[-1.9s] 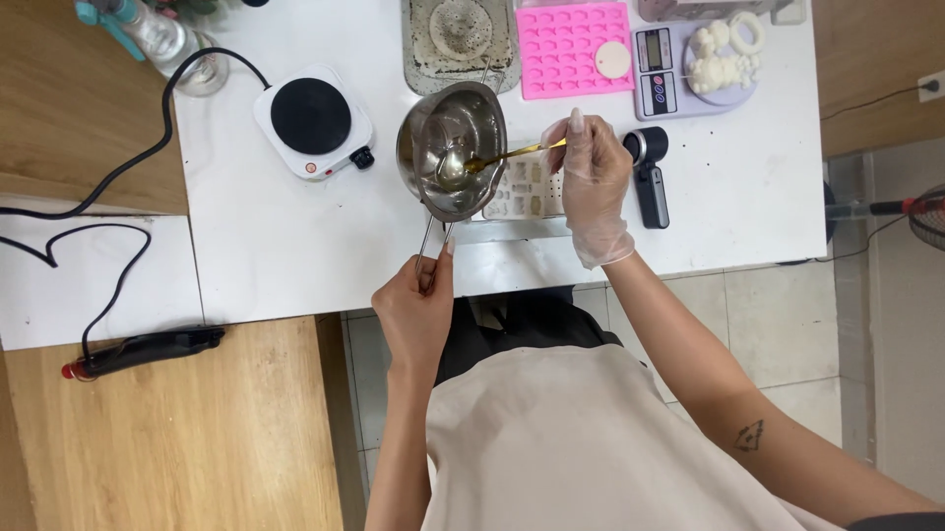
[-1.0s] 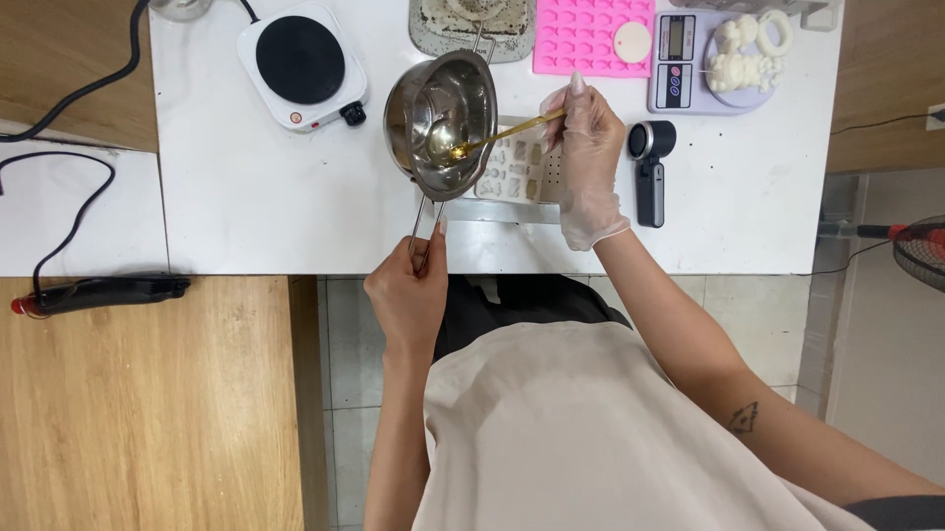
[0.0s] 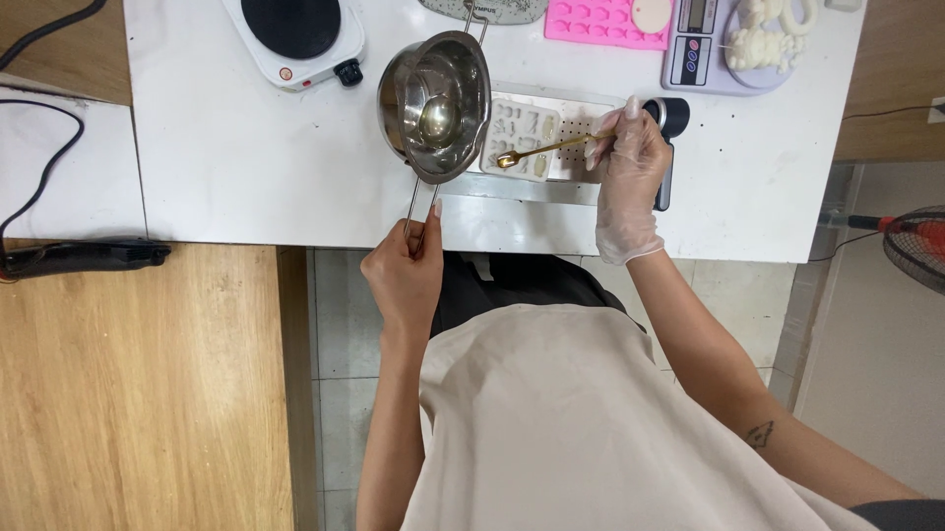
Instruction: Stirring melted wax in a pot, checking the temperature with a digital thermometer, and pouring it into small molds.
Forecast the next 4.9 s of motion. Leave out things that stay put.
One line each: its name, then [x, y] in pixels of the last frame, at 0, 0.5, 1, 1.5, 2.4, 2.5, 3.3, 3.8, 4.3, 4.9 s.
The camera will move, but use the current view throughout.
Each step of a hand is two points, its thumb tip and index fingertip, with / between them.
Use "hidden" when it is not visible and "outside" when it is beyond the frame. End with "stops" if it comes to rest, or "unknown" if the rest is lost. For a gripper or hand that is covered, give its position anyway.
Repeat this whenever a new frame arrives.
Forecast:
stainless steel melting pot: [436, 106] [435, 107] [434, 109] [438, 108] [454, 112] [451, 111] [433, 115] [434, 117] [433, 114] [443, 114]
long gold spoon: [551, 148] [549, 148] [539, 160] [556, 136] [510, 124] [516, 122] [537, 147] [539, 147] [525, 164] [528, 119]
right hand: [634, 105]/[602, 132] [627, 112]/[594, 144] [594, 155]/[579, 179] [652, 94]/[613, 125] [588, 80]/[558, 108] [593, 80]/[562, 108] [620, 104]/[585, 132] [616, 112]/[581, 144] [571, 160]/[563, 181] [614, 88]/[582, 110]

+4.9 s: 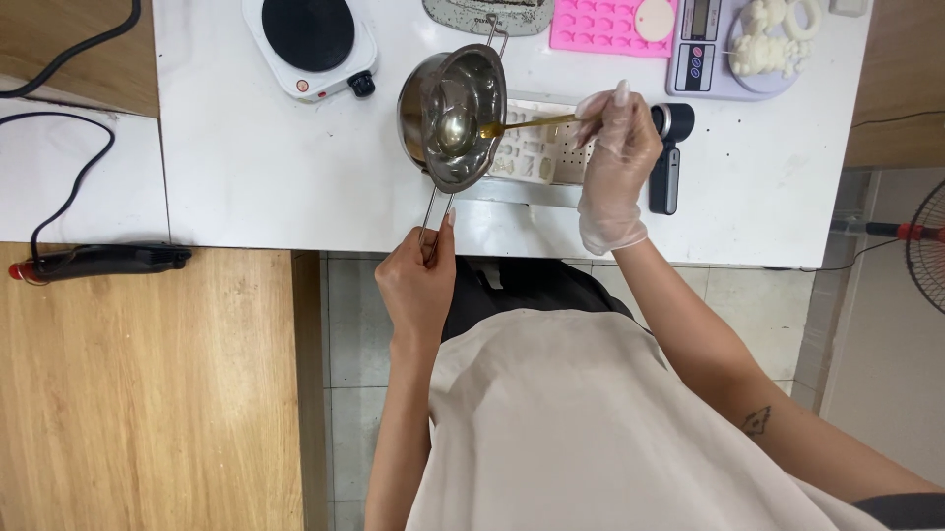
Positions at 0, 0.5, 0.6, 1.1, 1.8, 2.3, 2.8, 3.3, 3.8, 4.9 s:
long gold spoon: [537, 122] [523, 124] [530, 124] [555, 147] [554, 151] [546, 152] [537, 159] [543, 153] [530, 160] [534, 159]
right hand: [622, 92]/[591, 113] [601, 85]/[571, 112] [611, 82]/[579, 110] [638, 111]/[606, 136] [631, 119]/[599, 147] [612, 134]/[584, 162] [594, 152]/[575, 176] [605, 145]/[581, 171] [576, 165]/[563, 179] [574, 168]/[562, 176]

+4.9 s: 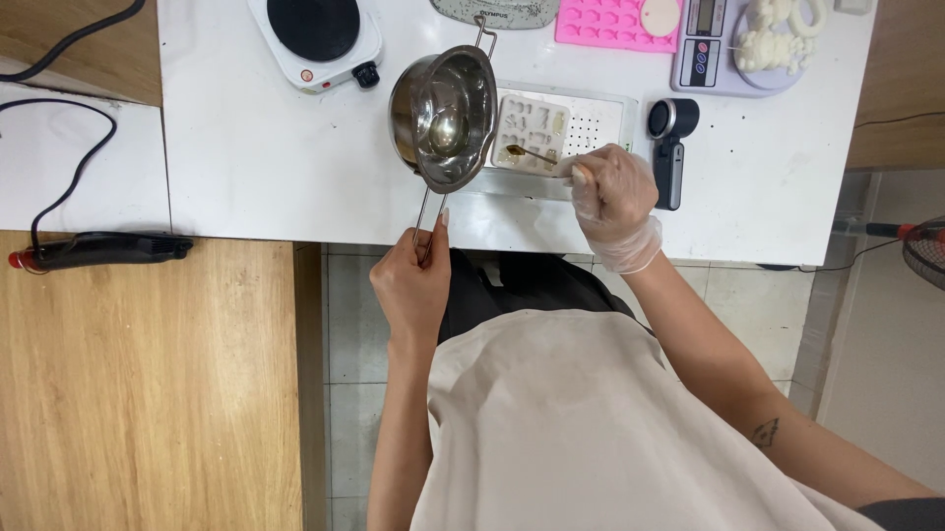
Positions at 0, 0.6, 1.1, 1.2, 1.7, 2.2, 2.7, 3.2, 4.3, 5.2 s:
stainless steel melting pot: [443, 118] [442, 117] [444, 114] [447, 115] [464, 108] [471, 97] [468, 93] [441, 99] [442, 104] [458, 97]
long gold spoon: [539, 156] [546, 160] [571, 121] [568, 111] [562, 102] [559, 106] [529, 109] [558, 115] [564, 133] [553, 93]
left hand: [443, 217]/[441, 261] [442, 217]/[441, 260] [442, 219]/[437, 259] [445, 219]/[439, 260] [456, 214]/[447, 257] [462, 207]/[451, 250] [458, 206]/[448, 250] [438, 204]/[431, 248] [438, 204]/[439, 250] [449, 205]/[442, 246]
right hand: [580, 166]/[567, 174] [597, 156]/[578, 177] [663, 98]/[630, 118] [672, 87]/[630, 106] [657, 79]/[618, 98] [640, 82]/[608, 100] [603, 67]/[571, 91] [641, 74]/[605, 101] [633, 114]/[598, 149] [640, 66]/[603, 87]

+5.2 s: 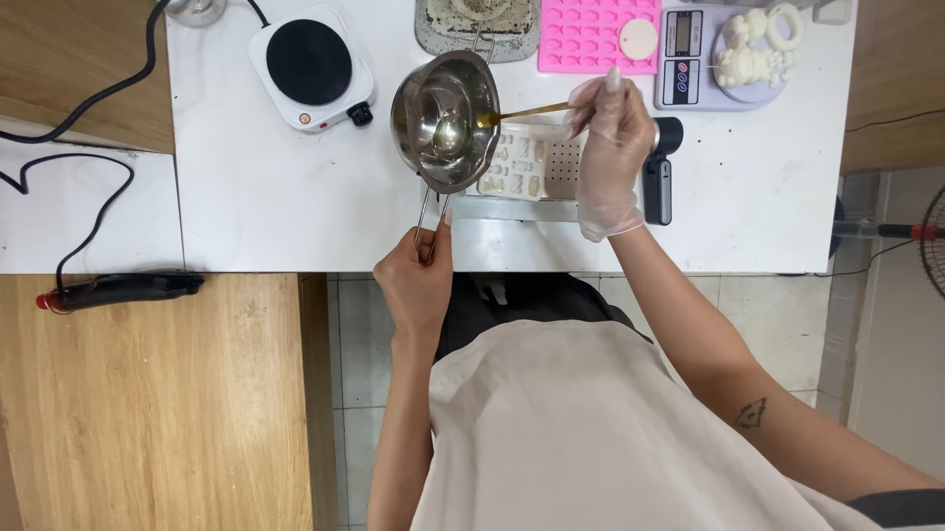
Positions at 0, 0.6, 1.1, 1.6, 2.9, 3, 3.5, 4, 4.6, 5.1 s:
stainless steel melting pot: [446, 121] [453, 122] [424, 126] [426, 126] [451, 116] [444, 117] [431, 123] [430, 126] [427, 128] [421, 128]
long gold spoon: [534, 111] [531, 124] [542, 139] [534, 149] [522, 116] [529, 118] [552, 134] [552, 137] [536, 143] [534, 145]
left hand: [445, 222]/[441, 261] [449, 223]/[444, 263] [429, 224]/[425, 261] [429, 220]/[432, 264] [447, 220]/[441, 260] [443, 219]/[437, 259] [433, 220]/[429, 257] [432, 223]/[429, 257] [430, 222]/[430, 265] [423, 224]/[427, 268]
right hand: [612, 79]/[581, 102] [606, 84]/[572, 111] [616, 102]/[585, 127] [587, 127]/[566, 158] [596, 75]/[566, 100] [607, 76]/[575, 101] [629, 95]/[596, 124] [626, 102]/[597, 127] [594, 121]/[572, 157] [583, 135]/[568, 164]

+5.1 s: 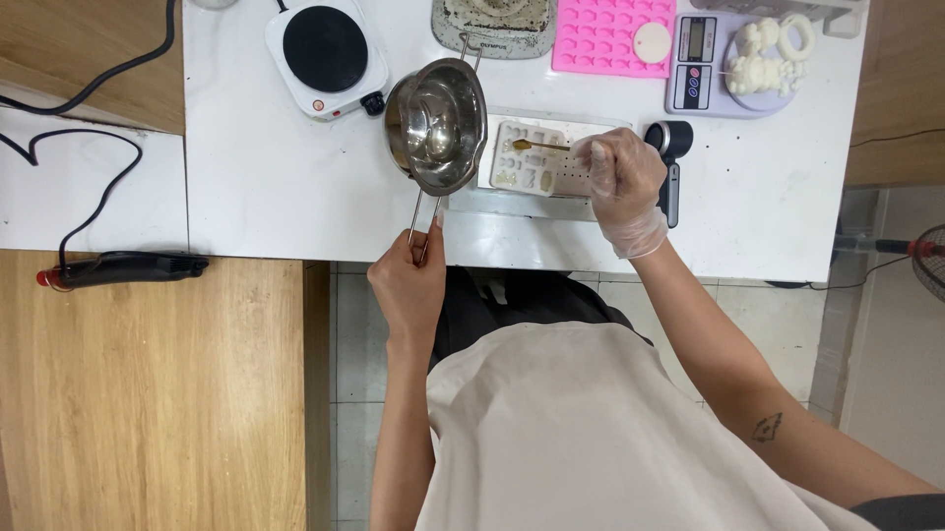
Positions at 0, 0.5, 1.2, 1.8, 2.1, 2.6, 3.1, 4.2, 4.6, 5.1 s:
stainless steel melting pot: [437, 125] [428, 130] [454, 122] [477, 117] [445, 118] [442, 119] [446, 119] [453, 119] [465, 119] [506, 114]
long gold spoon: [549, 146] [548, 144] [550, 113] [533, 122] [560, 127] [560, 137] [549, 146] [574, 139] [574, 119] [561, 128]
left hand: [435, 220]/[436, 264] [430, 224]/[431, 268] [449, 222]/[441, 262] [462, 218]/[454, 257] [441, 219]/[437, 253] [439, 219]/[434, 255] [442, 214]/[441, 259] [449, 217]/[443, 257] [457, 217]/[448, 258] [479, 214]/[472, 258]
right hand: [600, 137]/[581, 166] [599, 135]/[580, 159] [628, 81]/[597, 103] [605, 79]/[576, 105] [638, 86]/[603, 113] [626, 107]/[600, 131] [605, 141]/[584, 169] [657, 108]/[623, 132] [668, 88]/[628, 111] [653, 95]/[612, 121]

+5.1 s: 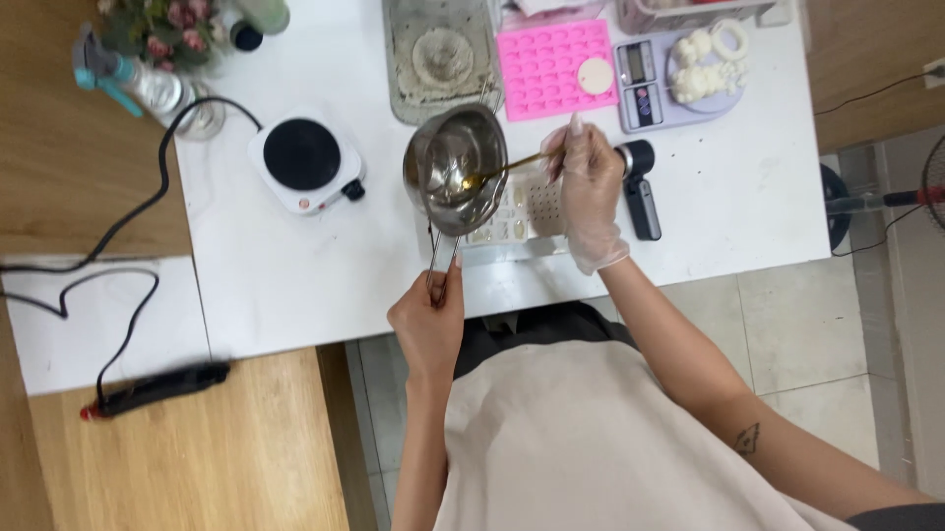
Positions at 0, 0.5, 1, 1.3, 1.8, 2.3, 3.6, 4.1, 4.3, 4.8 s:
stainless steel melting pot: [456, 168] [496, 168] [531, 175] [516, 174] [503, 182] [490, 181] [457, 173] [461, 170] [464, 171] [492, 174]
long gold spoon: [508, 167] [562, 179] [595, 185] [576, 185] [550, 193] [532, 195] [564, 207] [556, 208] [572, 194] [533, 186]
left hand: [455, 261]/[458, 302] [483, 260]/[473, 296] [504, 267]/[491, 300] [494, 266]/[482, 302] [479, 270]/[480, 307] [472, 270]/[472, 305] [449, 258]/[450, 294] [452, 257]/[453, 292] [455, 259]/[454, 292] [475, 263]/[465, 296]
right hand: [580, 119]/[552, 149] [635, 155]/[598, 174] [664, 175]/[629, 189] [641, 168]/[609, 183] [616, 157]/[581, 184] [600, 154]/[568, 182] [627, 181]/[596, 203] [613, 191]/[586, 214] [652, 170]/[616, 187] [599, 156]/[573, 178]

